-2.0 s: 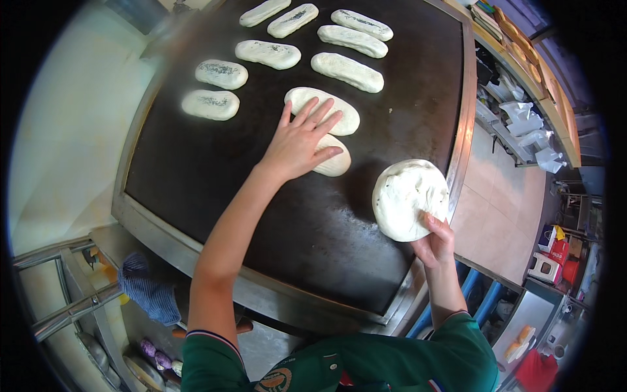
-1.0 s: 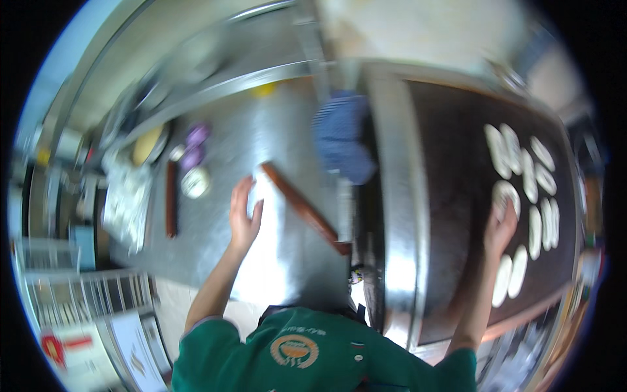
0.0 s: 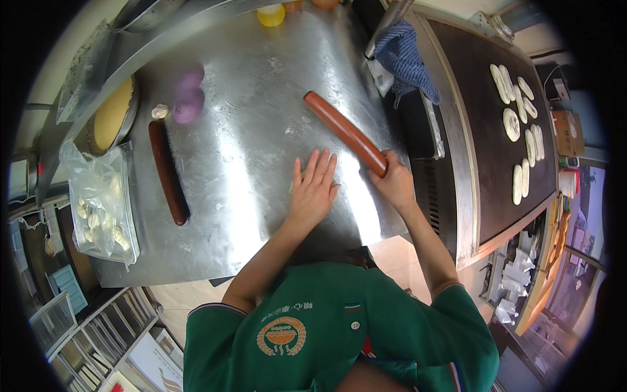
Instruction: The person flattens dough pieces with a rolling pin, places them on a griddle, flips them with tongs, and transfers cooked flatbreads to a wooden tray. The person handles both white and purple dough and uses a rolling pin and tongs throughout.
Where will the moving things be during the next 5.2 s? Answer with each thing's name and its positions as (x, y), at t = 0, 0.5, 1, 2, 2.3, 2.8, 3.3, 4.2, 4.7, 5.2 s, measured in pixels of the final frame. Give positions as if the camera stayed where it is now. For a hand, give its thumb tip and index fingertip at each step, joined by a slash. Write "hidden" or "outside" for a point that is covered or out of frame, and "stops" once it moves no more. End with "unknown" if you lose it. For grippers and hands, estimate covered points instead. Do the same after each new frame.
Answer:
round white sesame flatbread: (257, 160) (319, 188) (314, 187) (520, 193) (533, 174) (520, 137) stops
round purple dough: (187, 106) (187, 106) (187, 106) (187, 106) (187, 106) (187, 106) (187, 106) (187, 106) (194, 102) (320, 191)
tapered reddish wooden rolling pin: (355, 140) (332, 188) (347, 147) (347, 147) (347, 147) (347, 147) (347, 147) (347, 147) (346, 152) (364, 146)
left hand: (336, 184)/(334, 158) (310, 178)/(300, 150) (295, 183)/(278, 170) (527, 147)/(529, 132) (507, 145)/(515, 129) (497, 140)/(505, 123) (512, 158)/(518, 136) (244, 124)/(224, 121) (196, 93)/(182, 106) (309, 186)/(297, 158)
right hand: (374, 171)/(383, 155) (353, 201)/(352, 181) (337, 182)/(356, 150) (523, 207)/(522, 190) (535, 182)/(536, 172) (513, 145)/(524, 139) (523, 151)/(530, 146) (441, 214)/(441, 195) (358, 185)/(374, 160) (372, 183)/(380, 163)

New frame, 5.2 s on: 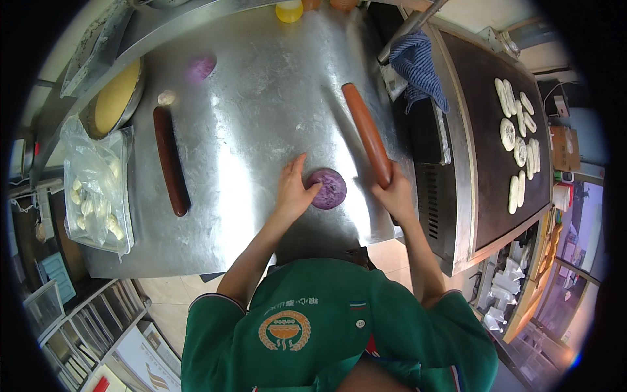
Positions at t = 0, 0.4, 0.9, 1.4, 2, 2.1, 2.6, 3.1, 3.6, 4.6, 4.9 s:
round purple dough: (326, 188) (319, 185) (324, 181) (320, 179) (398, 172) (432, 176) (537, 186) (542, 156) stops
round purple dough: (201, 67) (201, 67) (201, 67) (201, 67) (201, 67) (201, 67) (201, 67) (201, 67) (201, 67) (316, 138) (334, 190)
tapered reddish wooden rolling pin: (372, 147) (354, 178) (349, 168) (369, 158) (369, 158) (369, 158) (369, 158) (369, 158) (369, 158) (355, 145) (367, 138)
left hand: (315, 183)/(305, 154) (338, 182)/(330, 154) (338, 148)/(333, 115) (308, 175)/(296, 166) (398, 140)/(398, 135) (446, 147)/(440, 142) (454, 126)/(456, 116) (400, 76)/(393, 62) (214, 117)/(202, 119) (316, 138)/(298, 116) (329, 188)/(313, 161)
right hand: (377, 184)/(386, 165) (371, 209)/(377, 190) (358, 187)/(361, 168) (330, 201)/(339, 163) (413, 186)/(408, 162) (446, 189)/(437, 166) (539, 186)/(540, 184) (534, 135)/(542, 135) (488, 165)/(485, 143) (375, 182)/(385, 155) (389, 174)/(394, 153)

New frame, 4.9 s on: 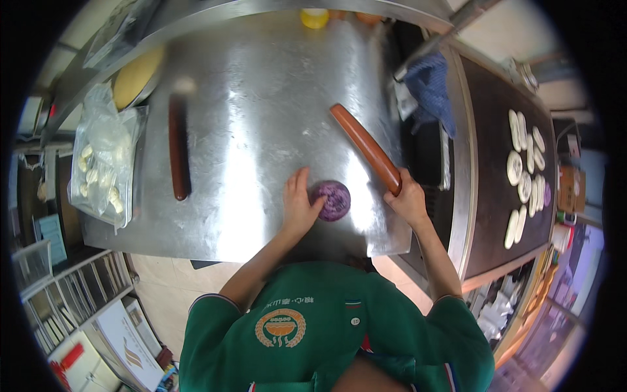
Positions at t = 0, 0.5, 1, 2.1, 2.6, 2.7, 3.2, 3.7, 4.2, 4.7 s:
tapered reddish wooden rolling pin: (371, 154) (346, 199) (359, 185) (386, 160) (385, 161) (384, 160) (380, 155) (376, 167) (351, 204) (392, 170)
left hand: (327, 197)/(316, 169) (316, 196)/(297, 171) (342, 198)/(348, 165) (240, 58)/(212, 50) (287, 38)/(281, 35) (292, 42)/(290, 40) (350, 211)/(358, 183) (341, 200)/(343, 171) (313, 177)/(304, 145) (339, 201)/(341, 171)
right hand: (389, 192)/(397, 173) (364, 227)/(369, 210) (372, 204)/(378, 188) (393, 193)/(406, 178) (393, 194)/(404, 178) (393, 193)/(404, 176) (387, 187)/(401, 172) (382, 200)/(394, 187) (363, 220)/(367, 202) (391, 199)/(402, 187)

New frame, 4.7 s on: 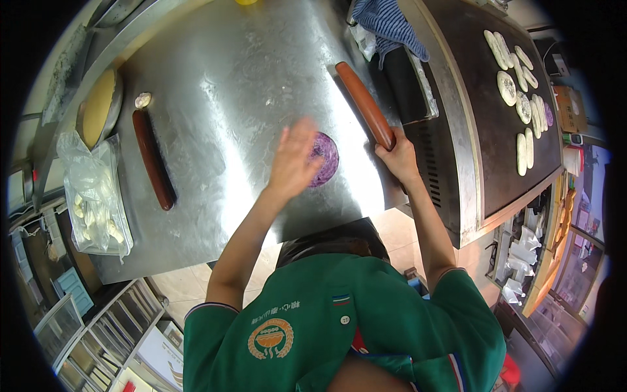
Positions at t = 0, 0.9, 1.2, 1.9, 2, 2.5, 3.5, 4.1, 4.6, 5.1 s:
round purple dough: (315, 159) (345, 143) (415, 138) (544, 126) (545, 133) (547, 178) (545, 281) (562, 206) (561, 105) (542, 91)
left hand: (322, 161)/(314, 129) (298, 122)/(304, 113) (408, 112)/(408, 101) (499, 91)/(502, 80) (496, 100)/(499, 89) (540, 145)/(542, 142) (551, 277)/(556, 267) (564, 209)/(571, 196) (543, 185)/(544, 170) (539, 194)/(539, 190)
right hand: (379, 145)/(388, 130) (351, 153)/(351, 128) (429, 150)/(413, 122) (546, 138)/(542, 124) (548, 146)/(543, 132) (543, 199)/(548, 170) (539, 283)/(543, 271) (564, 213)/(560, 199) (556, 109)/(562, 101) (538, 106)/(540, 93)

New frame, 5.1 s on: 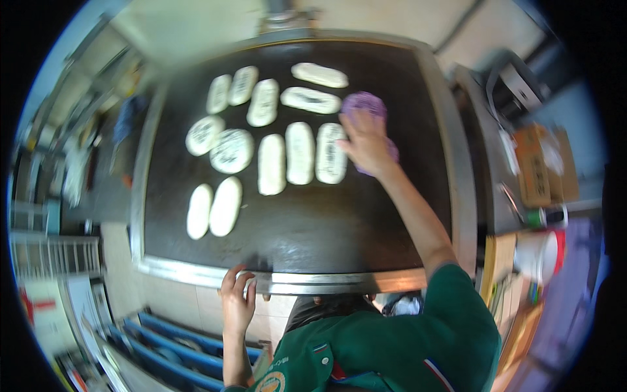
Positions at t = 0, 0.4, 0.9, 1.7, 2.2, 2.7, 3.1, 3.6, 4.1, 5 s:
blue striped towel: (128, 120) (128, 120) (128, 120) (102, 140) (98, 195) (90, 176) (124, 135) (125, 146) stops
left hand: (252, 283)/(250, 276) (230, 310)/(223, 307) (162, 337)/(157, 330) (106, 261)/(99, 249) (97, 201)/(107, 193) (80, 170)/(84, 171) (98, 121)/(101, 116) (102, 212)/(104, 194) (198, 382)/(223, 382) (290, 306)/(288, 302)
right hand: (342, 142)/(347, 117) (288, 194)/(278, 170) (133, 246)/(123, 233) (96, 142)/(98, 138) (80, 208)/(86, 186) (85, 224)/(89, 212) (108, 255)/(110, 248) (152, 329)/(161, 334) (252, 379)/(257, 360) outside

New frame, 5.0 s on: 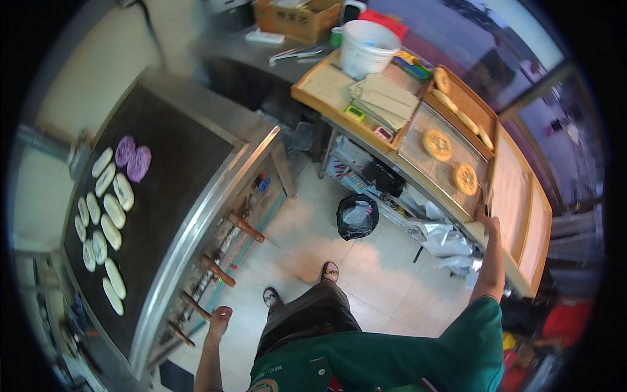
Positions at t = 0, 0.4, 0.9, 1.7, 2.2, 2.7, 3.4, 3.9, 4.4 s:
metal tongs: (488, 196) (500, 177) (358, 157) (332, 182) (148, 250) (51, 283) (53, 268) (65, 266) (63, 257)
oval sesame flatbread: (80, 228) (80, 228) (80, 228) (80, 228) (80, 228) (80, 228) (65, 225) (66, 241) (66, 241)
left hand: (227, 314)/(227, 313) (248, 346)/(249, 346) (264, 377)/(267, 378) (253, 356)/(255, 360) (220, 360)/(226, 362) (228, 378)/(234, 379) (205, 388)/(210, 388) (210, 384)/(213, 383) outside
right hand: (475, 213)/(481, 220) (486, 190)/(493, 195) (366, 169)/(374, 155) (349, 205)/(351, 197) (194, 245)/(194, 237) (93, 256)/(99, 260) (74, 242)/(78, 237) (84, 240)/(91, 243) (86, 242)/(91, 238)

